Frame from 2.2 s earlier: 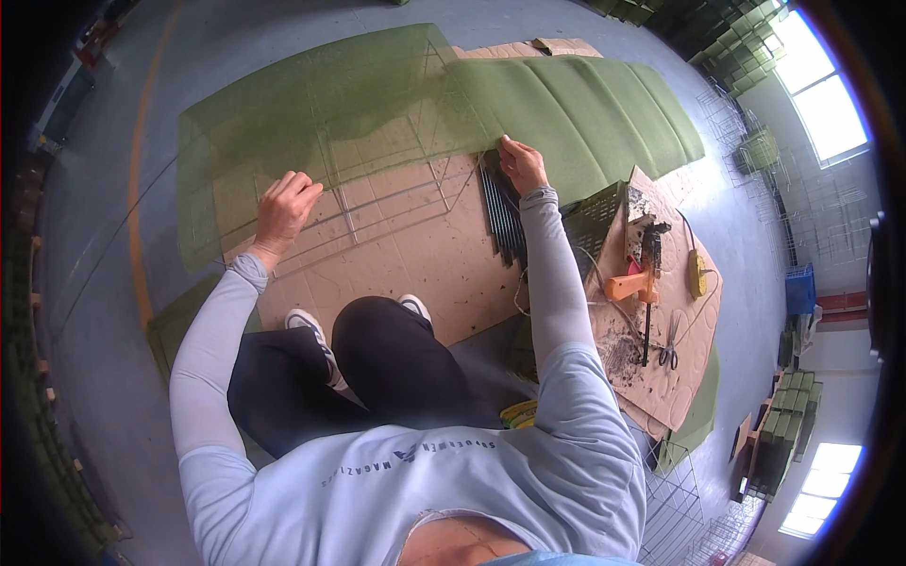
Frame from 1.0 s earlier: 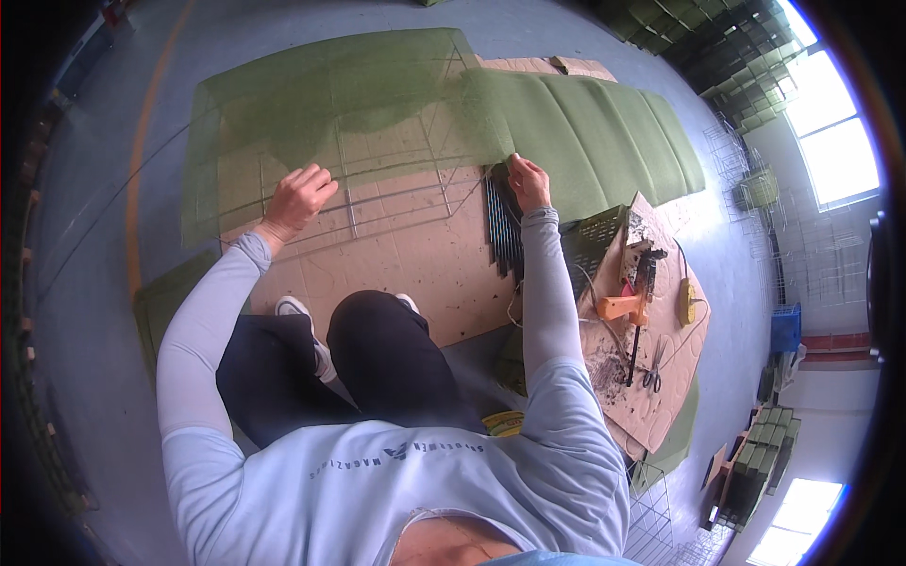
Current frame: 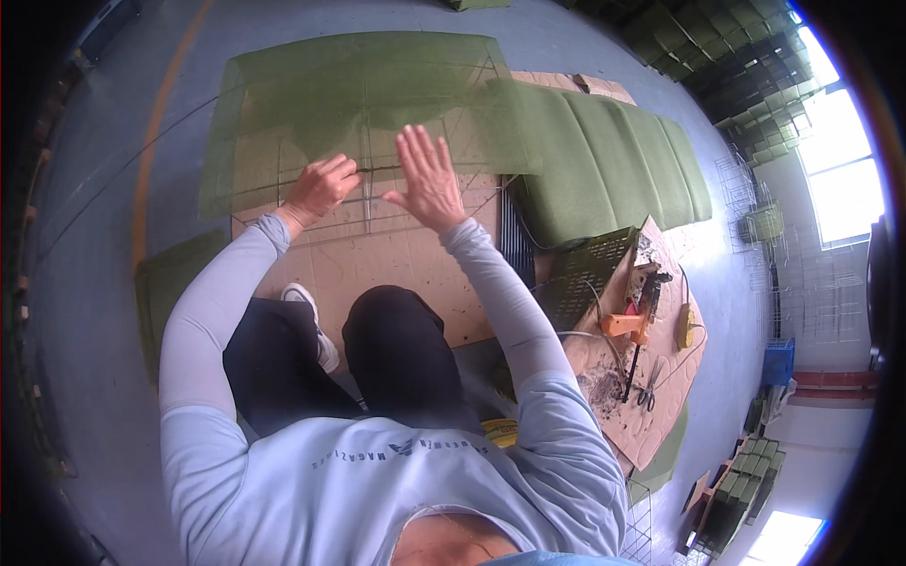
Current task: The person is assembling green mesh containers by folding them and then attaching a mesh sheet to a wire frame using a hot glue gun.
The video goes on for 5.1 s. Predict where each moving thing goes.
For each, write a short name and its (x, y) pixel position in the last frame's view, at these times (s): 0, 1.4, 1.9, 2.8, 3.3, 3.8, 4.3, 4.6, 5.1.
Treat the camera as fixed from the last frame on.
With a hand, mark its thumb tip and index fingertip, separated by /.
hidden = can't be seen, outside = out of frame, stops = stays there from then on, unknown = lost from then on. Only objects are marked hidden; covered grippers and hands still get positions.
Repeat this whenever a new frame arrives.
translucent green mesh sheet: (371, 113) (364, 112) (349, 112) (363, 117) (373, 135) (382, 134) stops
left hand: (355, 186)/(354, 180) (332, 197)/(325, 142) (248, 205)/(244, 150) (226, 193)/(233, 190) (249, 227)/(254, 223) (247, 231)/(250, 229) (248, 229)/(248, 230) stops
right hand: (382, 201)/(407, 139) (417, 178)/(434, 128) (366, 187)/(379, 136) (501, 164)/(504, 152) (503, 146)/(539, 136) (516, 141)/(547, 136) (436, 154)/(475, 126) (409, 165)/(445, 131) (418, 156)/(452, 121)

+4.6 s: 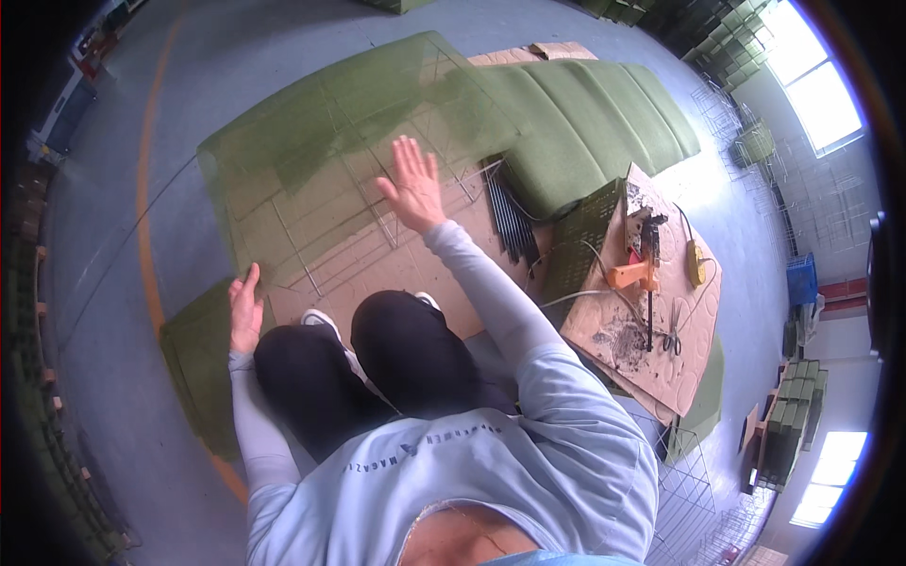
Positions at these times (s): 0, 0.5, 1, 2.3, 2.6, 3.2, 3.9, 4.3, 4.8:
orange hot glue gun: (646, 263) (646, 263) (646, 263) (642, 256) (662, 264) (536, 188) (472, 216) (434, 233) (469, 224)
left hand: (253, 268)/(250, 277) (254, 271)/(253, 276) (253, 269)/(255, 269) (251, 268)/(252, 266) (251, 261)/(256, 259) (252, 263)/(254, 264) (254, 263)/(254, 267) (256, 261)/(261, 263) (260, 258)/(261, 259)
right hand: (385, 175)/(409, 134) (391, 164)/(413, 124) (461, 134)/(486, 115) (620, 256)/(653, 272) (641, 262)/(664, 279) (520, 204)/(555, 189) (456, 246)/(494, 210) (428, 267)/(463, 223) (462, 253)/(515, 225)

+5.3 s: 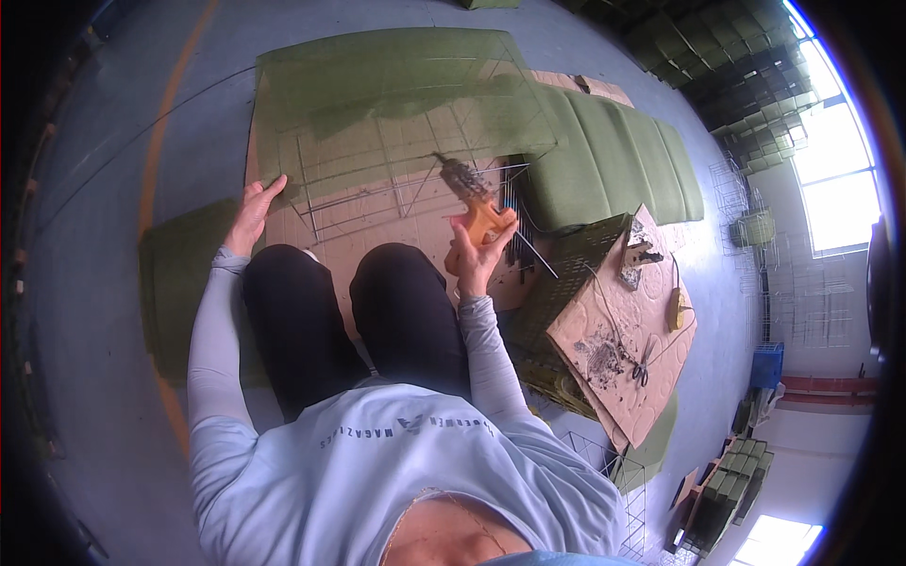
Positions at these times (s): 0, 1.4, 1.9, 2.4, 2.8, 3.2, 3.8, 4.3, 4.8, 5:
translucent green mesh sheet: (402, 106) (397, 105) (382, 101) (388, 102) (390, 100) (386, 99) (379, 97) stops
orange hot glue gun: (474, 205) (586, 160) (527, 140) (395, 268) (402, 263) (395, 262) (348, 230) stops
left hand: (283, 177)/(285, 180) (286, 204)/(286, 186) (272, 197)/(281, 188) (263, 166)/(265, 170) (279, 160)/(279, 161) (287, 189)/(280, 194) (280, 161)/(273, 168) stops
right hand: (458, 228)/(515, 219) (584, 182)/(583, 178) (501, 175)/(505, 141) (390, 303)/(383, 277) (392, 301)/(387, 277) (386, 298)/(380, 276) (338, 259)/(337, 252) stops

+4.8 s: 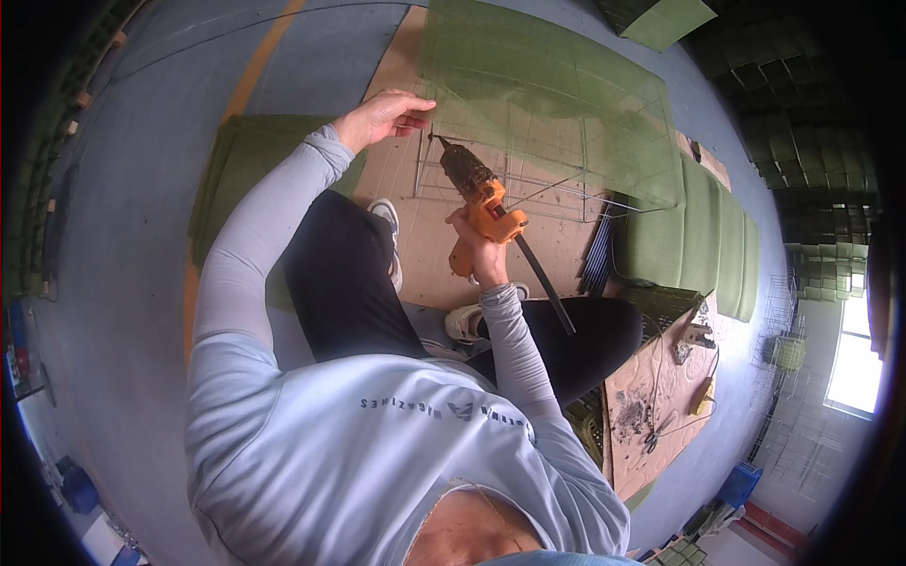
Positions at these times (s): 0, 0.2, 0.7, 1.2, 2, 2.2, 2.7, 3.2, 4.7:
orange hot glue gun: (480, 197) (476, 198) (477, 197) (485, 198) (506, 204) (513, 206) (495, 203) (493, 202) (515, 211)
right hand: (459, 221)/(458, 218) (454, 222)/(455, 217) (453, 222)/(457, 215) (460, 222)/(464, 217) (478, 227)/(484, 223) (483, 228)/(490, 223) (467, 226)/(473, 223) (466, 225)/(471, 223) (484, 231)/(495, 224)

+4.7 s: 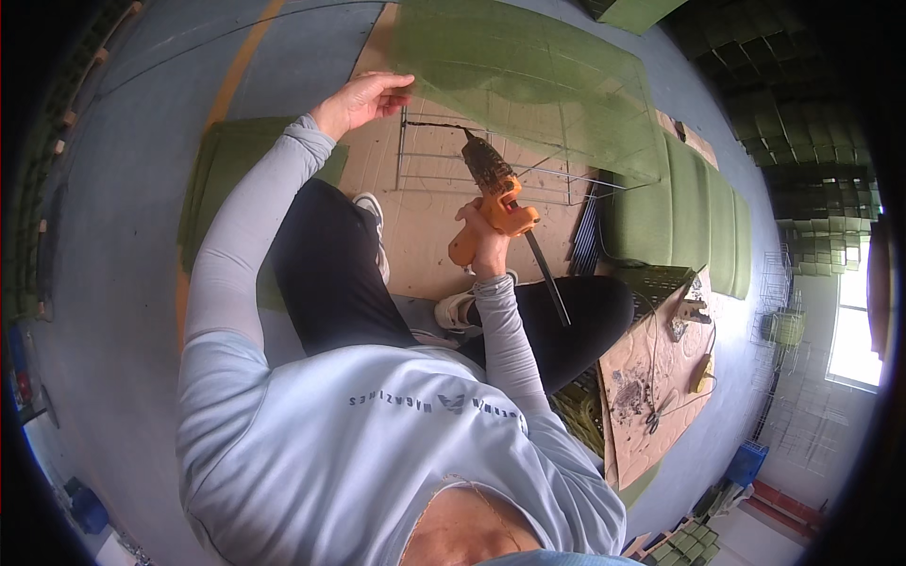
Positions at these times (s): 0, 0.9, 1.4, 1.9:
orange hot glue gun: (494, 192) (529, 200) (555, 210) (556, 210)
left hand: (410, 78)/(408, 83) (418, 68)/(417, 72) (419, 63)/(421, 68) (427, 58)/(428, 64)
right hand: (464, 215)/(474, 207) (497, 216)/(508, 209) (524, 214)/(535, 207) (527, 215)/(538, 207)

